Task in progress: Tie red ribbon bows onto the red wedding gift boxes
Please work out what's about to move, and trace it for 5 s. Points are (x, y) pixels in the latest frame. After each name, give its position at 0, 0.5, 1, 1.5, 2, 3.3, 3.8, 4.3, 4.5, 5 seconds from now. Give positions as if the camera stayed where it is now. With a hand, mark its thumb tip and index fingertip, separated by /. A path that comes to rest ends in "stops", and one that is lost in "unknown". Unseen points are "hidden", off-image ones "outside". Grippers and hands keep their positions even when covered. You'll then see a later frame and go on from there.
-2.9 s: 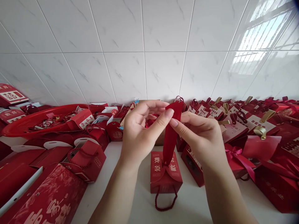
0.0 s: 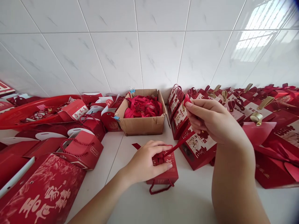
small red gift box with cord handles: (164, 168) (164, 168) (165, 168) (165, 170) (159, 179) (164, 168) (163, 168) (163, 167) (163, 167) (160, 167)
red satin ribbon: (177, 146) (179, 146) (180, 146) (163, 147) (119, 124) (182, 149) (192, 153) (189, 154) (189, 157) (181, 152)
left hand: (171, 166)/(172, 149) (172, 165)/(173, 148) (173, 166)/(174, 149) (172, 166)/(171, 158) (166, 162)/(170, 148) (170, 165)/(166, 141) (165, 164)/(167, 156) (162, 160)/(163, 159) (160, 161)/(161, 163) (155, 154)/(151, 145)
right hand: (183, 102)/(199, 120) (186, 102)/(201, 121) (190, 101)/(205, 118) (169, 92)/(172, 115) (119, 103)/(122, 117) (217, 118)/(219, 140) (212, 105)/(213, 134) (201, 129)/(218, 141) (207, 135)/(216, 147) (207, 134)/(213, 144)

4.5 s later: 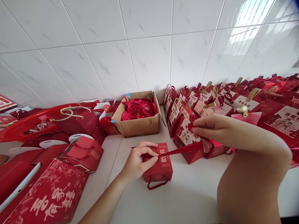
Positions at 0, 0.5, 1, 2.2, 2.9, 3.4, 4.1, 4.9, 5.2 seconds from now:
red satin ribbon: (178, 151) (171, 147) (167, 153) (158, 154) (140, 155) (136, 141) (130, 145) (152, 155) (153, 153)
left hand: (155, 158)/(156, 159) (150, 152)/(147, 144) (141, 146)/(132, 157) (128, 157)/(123, 160) (129, 105)/(119, 98) (140, 99)/(138, 97) (130, 95)/(129, 102) (149, 158)/(140, 155) (147, 150)/(143, 157)
right hand: (191, 130)/(200, 139) (188, 129)/(196, 137) (186, 121)/(197, 130) unknown

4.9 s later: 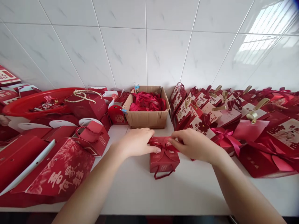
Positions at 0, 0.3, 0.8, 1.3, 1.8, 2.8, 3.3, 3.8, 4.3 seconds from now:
red satin ribbon: (163, 146) (163, 144) (162, 143) (163, 143) (164, 146) (158, 142) (158, 146) (159, 143) (161, 142)
left hand: (159, 148)/(150, 144) (157, 140)/(152, 147) (156, 140)/(154, 148) (156, 139)/(156, 147) (156, 139)/(155, 146) (158, 138)/(156, 145) (155, 138)/(149, 149) (152, 136)/(148, 146) (145, 145)/(140, 147)
right hand: (171, 140)/(181, 147) (165, 160)/(162, 137) (164, 160)/(162, 139) (164, 160)/(161, 140) (164, 160)/(163, 147) (167, 155)/(172, 157) (170, 154)/(175, 159) (174, 144)/(186, 151) (174, 143)/(184, 152)

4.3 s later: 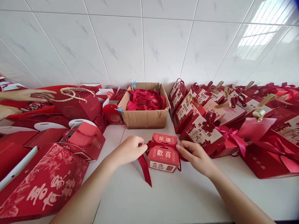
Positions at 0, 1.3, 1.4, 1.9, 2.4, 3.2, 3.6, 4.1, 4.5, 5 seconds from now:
small red gift box with cord handles: (164, 153) (165, 153) (165, 152) (162, 146) (164, 146) (163, 147) (171, 149) (180, 149) (179, 147) (172, 153)
red satin ribbon: (161, 145) (164, 146) (165, 144) (161, 137) (162, 133) (164, 133) (170, 137) (171, 136) (167, 137) (169, 148)
left hand: (143, 148)/(138, 151) (154, 150)/(148, 152) (154, 151)/(148, 152) (153, 141)/(146, 145) (148, 141)/(145, 143) (152, 146)/(156, 142) (153, 143)/(154, 143) (157, 143)/(152, 151) (141, 137)/(139, 141) (145, 144)/(144, 138)
right hand: (176, 146)/(186, 155) (175, 154)/(179, 160) (174, 153)/(179, 160) (170, 152)/(178, 157) (174, 150)/(183, 158) (178, 146)/(181, 160) (191, 147)/(190, 140) (185, 166)/(191, 129) (183, 164)/(189, 132) (177, 167)/(180, 143)

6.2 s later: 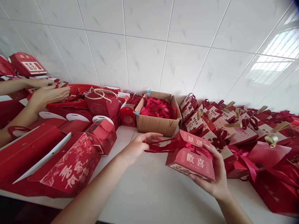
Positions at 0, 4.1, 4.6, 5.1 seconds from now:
small red gift box with cord handles: (192, 157) (195, 179) (193, 187) (187, 159)
red satin ribbon: (180, 145) (191, 166) (190, 176) (178, 154)
right hand: (190, 171)/(205, 145) outside/(209, 150) outside/(205, 154) (212, 180)/(193, 141)

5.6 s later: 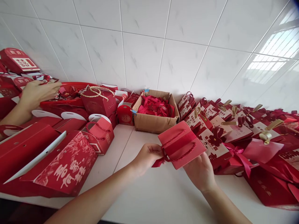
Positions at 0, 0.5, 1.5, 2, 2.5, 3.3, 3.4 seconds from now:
small red gift box with cord handles: (181, 145) (179, 146) (180, 169) (190, 180) (190, 164) (183, 150) (181, 151)
red satin ribbon: (177, 146) (179, 148) (183, 153) (190, 167) (175, 167) (183, 149) (183, 147)
left hand: (168, 155)/(168, 158) (165, 148)/(164, 153) (159, 152)/(165, 155) (164, 161)/(171, 160) (166, 163)/(168, 169) (171, 153)/(165, 161) (170, 154)/(164, 162)
right hand: (199, 146)/(186, 143) (195, 144)/(186, 142) (203, 152)/(192, 145) (213, 157)/(194, 150) (191, 152)/(183, 156) (190, 145)/(178, 145) (189, 145)/(178, 146)

